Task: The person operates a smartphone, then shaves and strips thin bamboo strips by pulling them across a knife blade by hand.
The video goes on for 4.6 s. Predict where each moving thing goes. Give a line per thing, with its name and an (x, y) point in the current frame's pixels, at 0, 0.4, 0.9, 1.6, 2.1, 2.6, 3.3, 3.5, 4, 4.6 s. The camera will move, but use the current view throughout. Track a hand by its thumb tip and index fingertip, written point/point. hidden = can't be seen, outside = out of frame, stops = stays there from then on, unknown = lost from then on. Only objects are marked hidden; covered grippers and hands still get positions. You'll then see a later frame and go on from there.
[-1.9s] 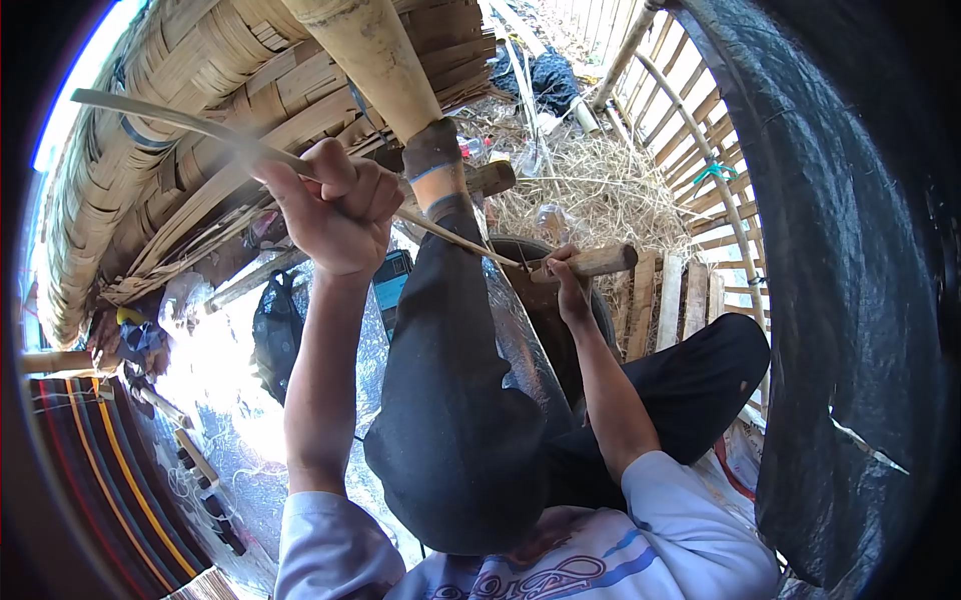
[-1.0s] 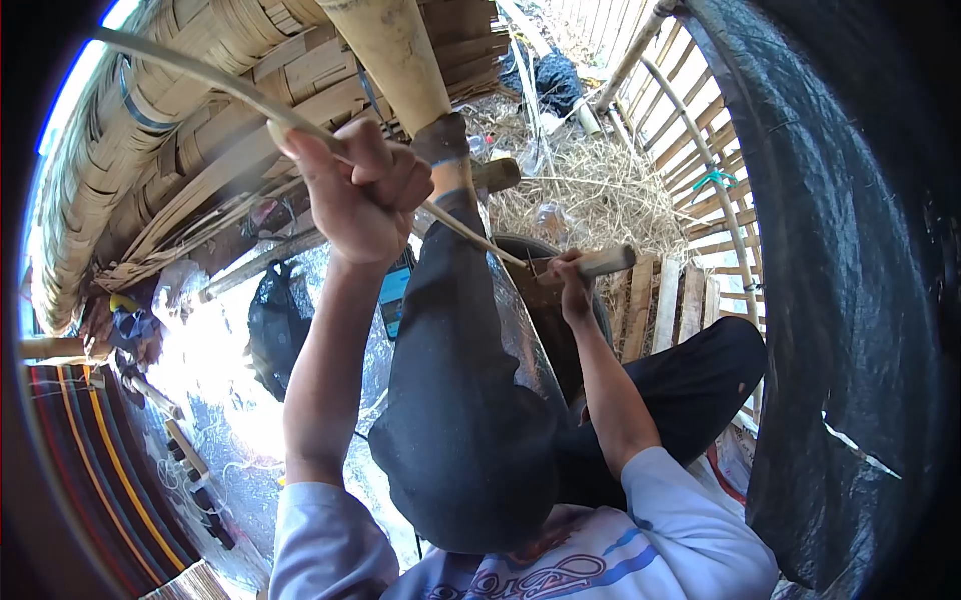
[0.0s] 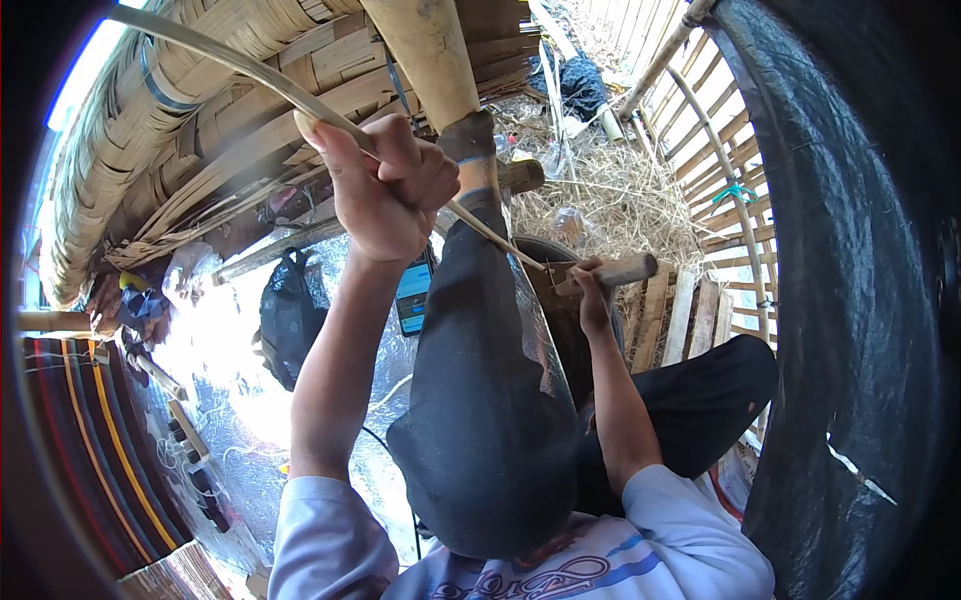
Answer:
wooden-handled knife: (607, 274) (608, 275) (621, 276) (616, 274) (610, 274) (613, 273) (606, 280) (619, 282) (638, 278) (598, 289)
right hand: (573, 270)/(575, 278) (577, 272)/(577, 277) (587, 270)/(587, 274) (585, 267)/(586, 273) (577, 270)/(578, 274) (577, 267)/(578, 270) (568, 282)/(570, 287) (589, 275)/(588, 280) (596, 267)/(597, 275) (564, 281)/(569, 290)

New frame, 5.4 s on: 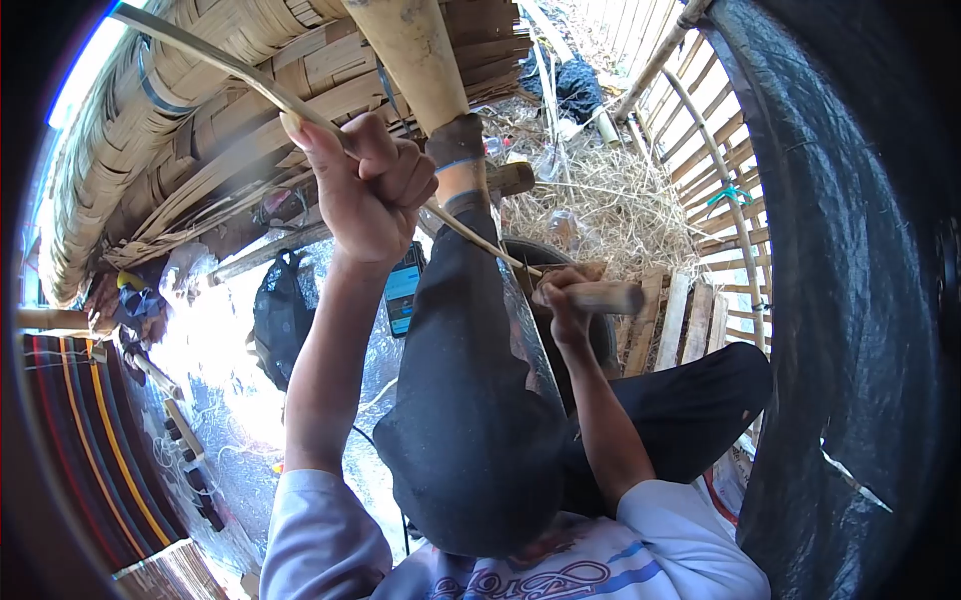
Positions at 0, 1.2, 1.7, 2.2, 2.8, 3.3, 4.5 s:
thin bamboo strip: (339, 136) (347, 129) (341, 142) (330, 146) (338, 146) (344, 147) (339, 175)
wooden-handled knife: (590, 295) (630, 284) (597, 290) (583, 290) (602, 294) (605, 292) (601, 286)
left hand: (284, 133)/(364, 177) (303, 130)/(376, 172) (290, 145)/(373, 187) (289, 154)/(366, 191) unknown
right hand: (549, 288)/(555, 294) (604, 267)/(607, 275) (561, 280)/(565, 285) (551, 284)/(555, 287) (566, 283)/(570, 287) (571, 281)/(573, 287) (566, 277)/(565, 283)

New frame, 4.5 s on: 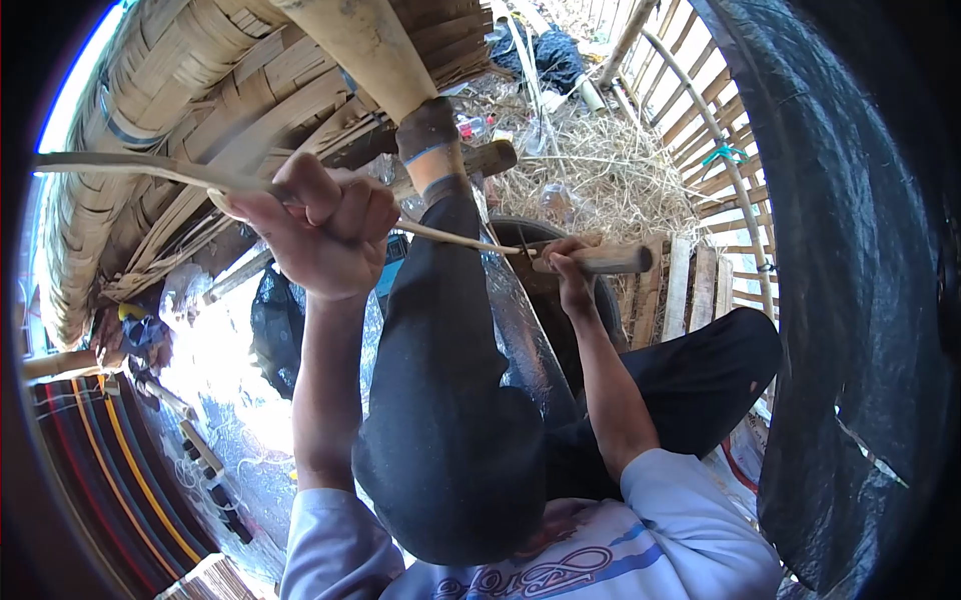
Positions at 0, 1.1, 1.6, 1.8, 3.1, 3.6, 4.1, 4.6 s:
thin bamboo strip: (276, 190) (293, 181) (279, 191) (284, 184) (284, 160) (282, 163) (275, 168) (273, 170)
wooden-handled knife: (593, 261) (596, 245) (599, 248) (598, 259) (604, 258) (606, 272) (603, 258) (614, 257)
left hand: (219, 209)/(307, 222) (228, 199)/(328, 217) (218, 209)/(308, 221) (224, 201)/(316, 218) (231, 176)/(326, 203) (229, 177)/(321, 206) (224, 186)/(316, 208) (220, 182)/(305, 199)

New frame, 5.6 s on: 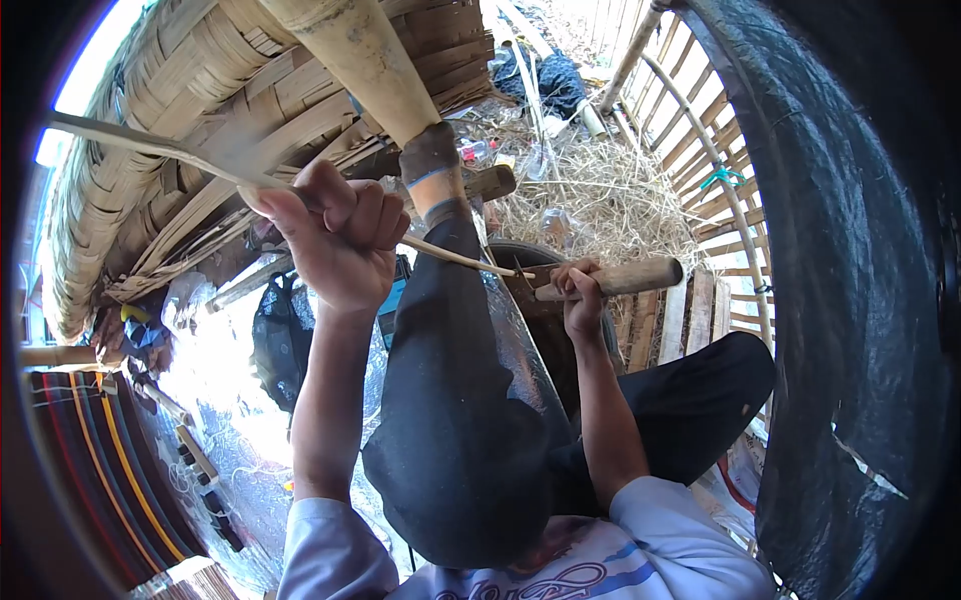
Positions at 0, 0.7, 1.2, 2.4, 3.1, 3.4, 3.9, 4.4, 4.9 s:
thin bamboo strip: (297, 192) (304, 201) (330, 210) (341, 231) (338, 225) (333, 234) (327, 236) (329, 241) (333, 232)
wooden-handled knife: (608, 280) (589, 283) (626, 277) (590, 285) (606, 261) (596, 288) (594, 274) (597, 293) (581, 287)
left hand: (249, 200)/(330, 224) (252, 208)/(335, 230) (241, 190)/(317, 216) (243, 213)/(323, 237) (238, 196)/(315, 223) (231, 215)/(310, 233) (228, 220)/(305, 240) (226, 227)/(305, 250) (235, 215)/(307, 246)
right hand: (573, 271)/(575, 284) (545, 284)/(550, 293) (597, 265)/(593, 278) (562, 281)/(563, 293) (571, 257)/(574, 270) (562, 278)/(564, 289) (560, 269)/(562, 280) (561, 284)/(565, 296) (549, 281)/(553, 289)

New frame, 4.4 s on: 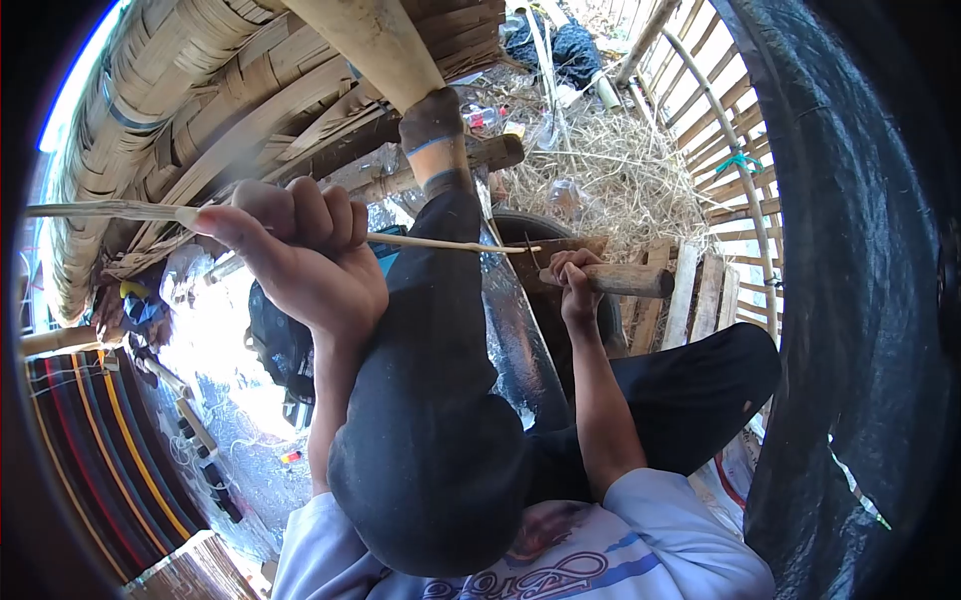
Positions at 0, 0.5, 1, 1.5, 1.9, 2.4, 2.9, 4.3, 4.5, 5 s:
wooden-handled knife: (605, 277) (589, 269) (600, 252) (611, 263) (608, 253) (619, 249) (579, 261) (594, 245) (587, 257) (589, 261)
right hand: (568, 266)/(571, 278) (555, 261)/(558, 269) (566, 249)/(566, 258) (572, 255)/(574, 266) (571, 246)/(572, 257) (580, 243)/(580, 254) (547, 253)/(552, 261) (561, 243)/(562, 254) stops

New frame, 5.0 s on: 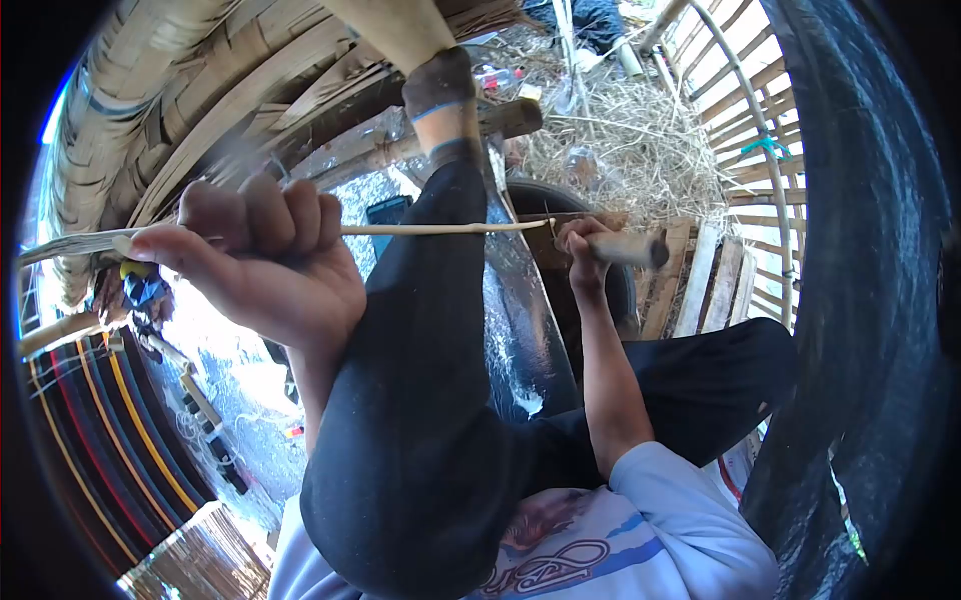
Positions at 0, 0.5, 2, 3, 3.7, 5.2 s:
wooden-handled knife: (611, 246) (616, 245) (626, 230) (622, 266) (623, 256) (639, 242)

